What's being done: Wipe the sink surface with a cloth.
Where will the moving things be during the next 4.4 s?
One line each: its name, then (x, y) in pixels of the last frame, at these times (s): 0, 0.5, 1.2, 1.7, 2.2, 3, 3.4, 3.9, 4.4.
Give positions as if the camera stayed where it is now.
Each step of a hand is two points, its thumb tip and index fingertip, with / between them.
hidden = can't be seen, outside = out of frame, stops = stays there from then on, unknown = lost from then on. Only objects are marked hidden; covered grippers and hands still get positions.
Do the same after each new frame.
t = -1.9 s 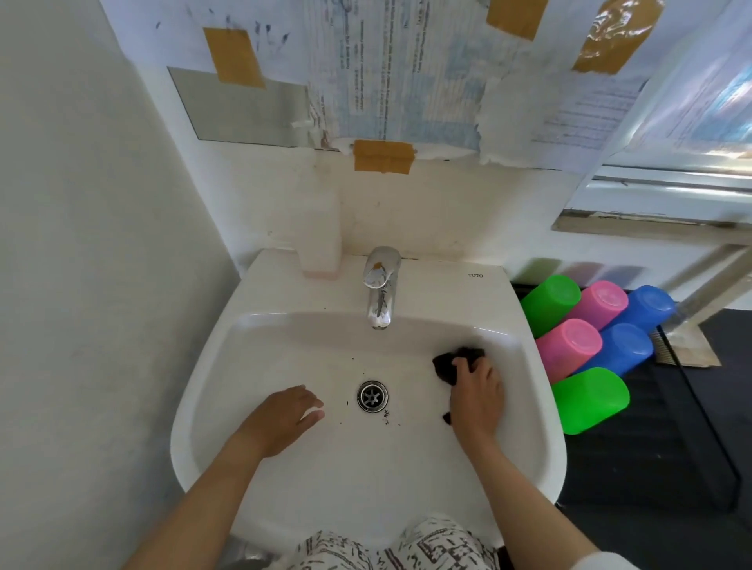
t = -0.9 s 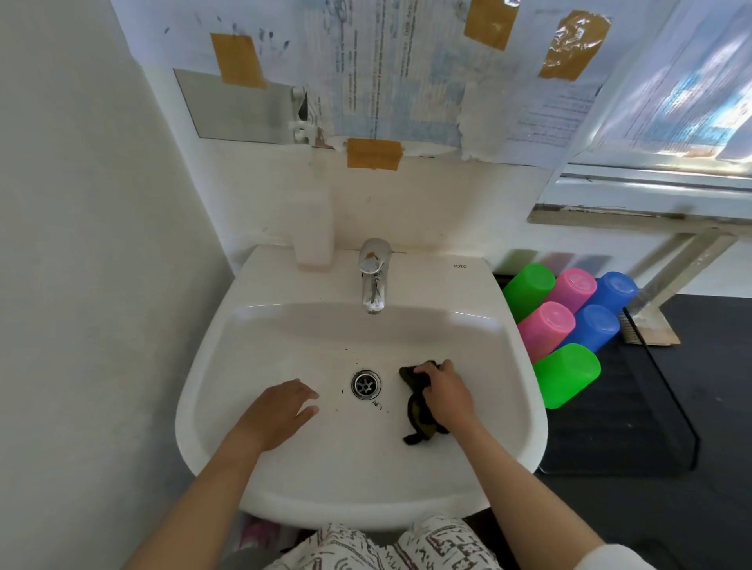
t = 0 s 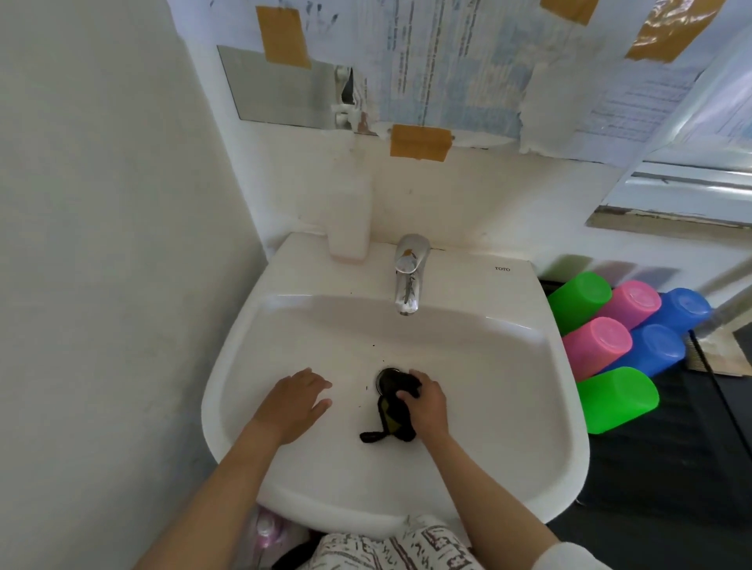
black cleaning cloth: (395, 404) (341, 414) (370, 386) (330, 380) (322, 383) (356, 421) (444, 362) (407, 393) (426, 367)
left hand: (331, 392)/(333, 375) (305, 380)/(318, 364) (311, 372)/(318, 345) (318, 349)/(324, 327) (314, 354)/(315, 334) (333, 350)/(339, 330) (330, 364)/(337, 351) (335, 367)/(343, 354) (329, 374)/(331, 376)
right hand: (400, 392)/(408, 370) (344, 403)/(331, 375) (383, 386)/(362, 359) (340, 386)/(323, 356) (327, 370)/(320, 338) (371, 421)/(341, 411) (444, 358)/(433, 347) (414, 393)/(395, 390) (439, 372)/(422, 345)

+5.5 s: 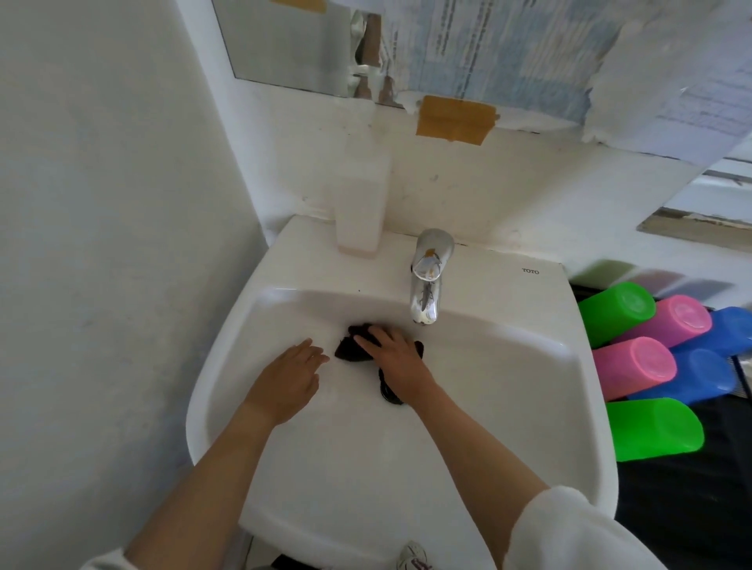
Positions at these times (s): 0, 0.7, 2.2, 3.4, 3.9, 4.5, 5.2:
black cleaning cloth: (371, 355) (453, 380) (422, 420) (316, 369) (274, 312) (339, 295) (279, 297)
left hand: (310, 391)/(320, 373) (315, 407)/(331, 382) (332, 441)/(340, 424) (299, 342)/(317, 344) (230, 323)/(234, 307) (311, 300)/(316, 287) (246, 316)/(231, 298)
right hand: (393, 361)/(357, 330) (462, 376)/(446, 349) (424, 407)/(400, 393) (327, 348)/(318, 351) (310, 276)/(305, 264) (336, 300)/(356, 285) (273, 304)/(268, 256)

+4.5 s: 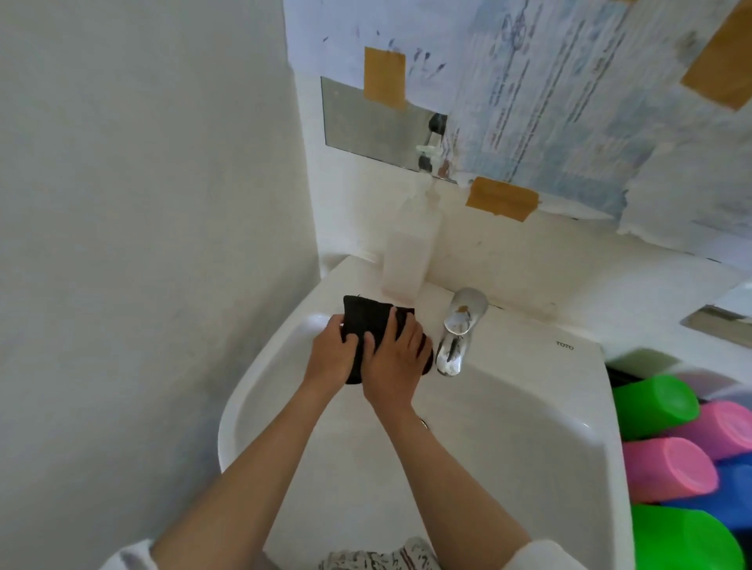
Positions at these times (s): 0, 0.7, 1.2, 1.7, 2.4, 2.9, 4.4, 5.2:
black cleaning cloth: (374, 333) (321, 326) (380, 338) (391, 345) (303, 338) (299, 387) (276, 355) (289, 347)
left hand: (348, 332)/(355, 321) (290, 335)/(282, 317) (336, 338)/(334, 312) (328, 351)/(328, 329) (263, 369)/(264, 349) (269, 378)/(269, 361) (265, 372)/(251, 358) (270, 368)/(251, 344)
right hand: (370, 336)/(391, 326) (315, 329)/(319, 287) (379, 352)/(393, 309) (405, 388)/(404, 325) (278, 324)/(287, 296) (277, 378)/(299, 341) (266, 347)/(284, 307) (307, 312)/(294, 298)

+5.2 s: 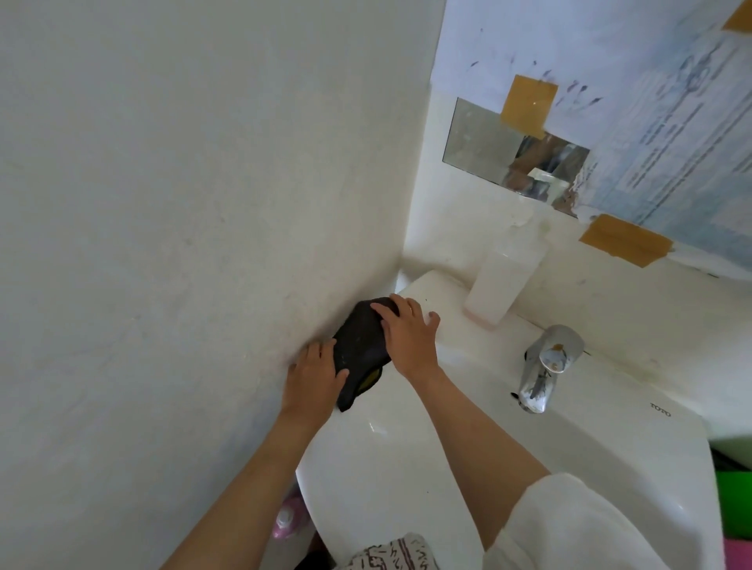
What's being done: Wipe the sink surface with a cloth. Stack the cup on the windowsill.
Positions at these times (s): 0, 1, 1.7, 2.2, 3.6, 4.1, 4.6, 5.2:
left hand: (346, 363)/(331, 336) (379, 420)/(380, 380) outside outside outside outside outside outside
right hand: (388, 317)/(376, 301) (467, 412)/(460, 383) outside outside outside outside outside outside

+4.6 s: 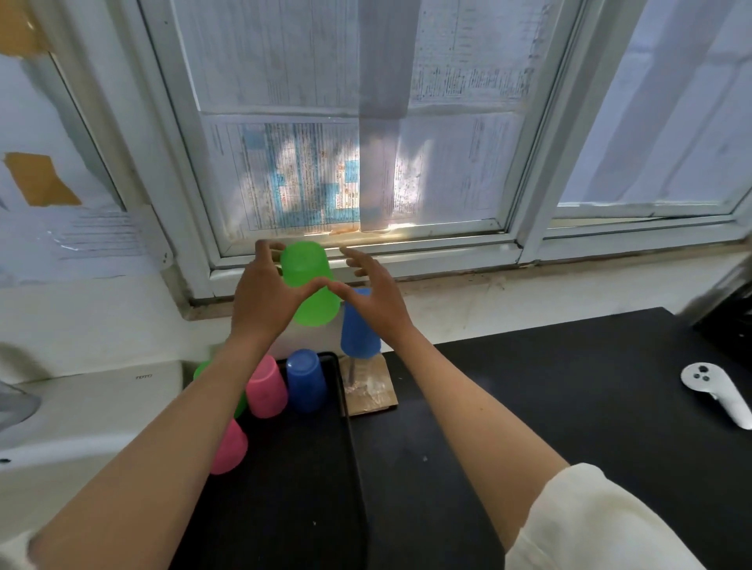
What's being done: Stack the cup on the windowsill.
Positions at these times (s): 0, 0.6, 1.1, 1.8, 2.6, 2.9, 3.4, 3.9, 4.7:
green plastic cup: (310, 283) (363, 302) (360, 335) stops
blue plastic cup: (305, 380) (305, 380) (304, 378) (298, 335) (363, 292) (360, 330) stops
pink plastic cup: (266, 385) (266, 385) (265, 384) (256, 351) (314, 267) (333, 252) (364, 273) (363, 309) (363, 309)
pink plastic cup: (228, 445) (228, 445) (228, 445) (228, 445) (228, 445) (228, 445) (228, 445) (228, 445) (210, 435)
left hand: (329, 279)/(283, 245) (352, 292)/(353, 265) (270, 370)/(256, 337) (272, 340)/(245, 311) (326, 257)/(294, 215) (348, 237)/(311, 202) (348, 266)/(352, 232) (257, 305)/(266, 283) (214, 447)/(208, 403)
right hand: (327, 288)/(340, 252) (363, 311)/(380, 278) (303, 367)/(302, 344) (277, 331)/(296, 301) (362, 272)/(370, 255) (333, 271)/(351, 239) (369, 286)/(384, 257) (313, 304)/(312, 292) (201, 393)/(207, 355)

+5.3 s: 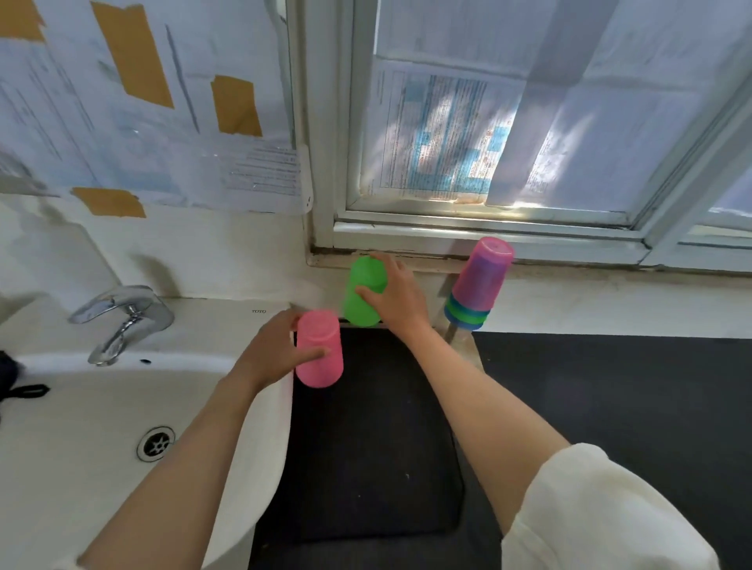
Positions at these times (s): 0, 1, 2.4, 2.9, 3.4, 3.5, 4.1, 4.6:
green plastic cup: (365, 290) (567, 230) (476, 285) stops
pink plastic cup: (318, 348) (523, 269) (523, 200) (541, 190) (499, 240) (488, 254) stops
left hand: (330, 350)/(318, 318) (505, 247)/(467, 193) (539, 185)/(501, 141) (563, 210)/(533, 180) (526, 250)/(507, 216) (515, 251)/(493, 219) (450, 296)/(435, 257) (53, 548)/(67, 460)
right hand: (357, 288)/(371, 255) (568, 208)/(589, 182) (506, 230)/(518, 182) (537, 214)/(560, 172) (512, 248)/(533, 206) (516, 246)/(540, 204) (519, 271)/(520, 236) (292, 408)/(287, 355)

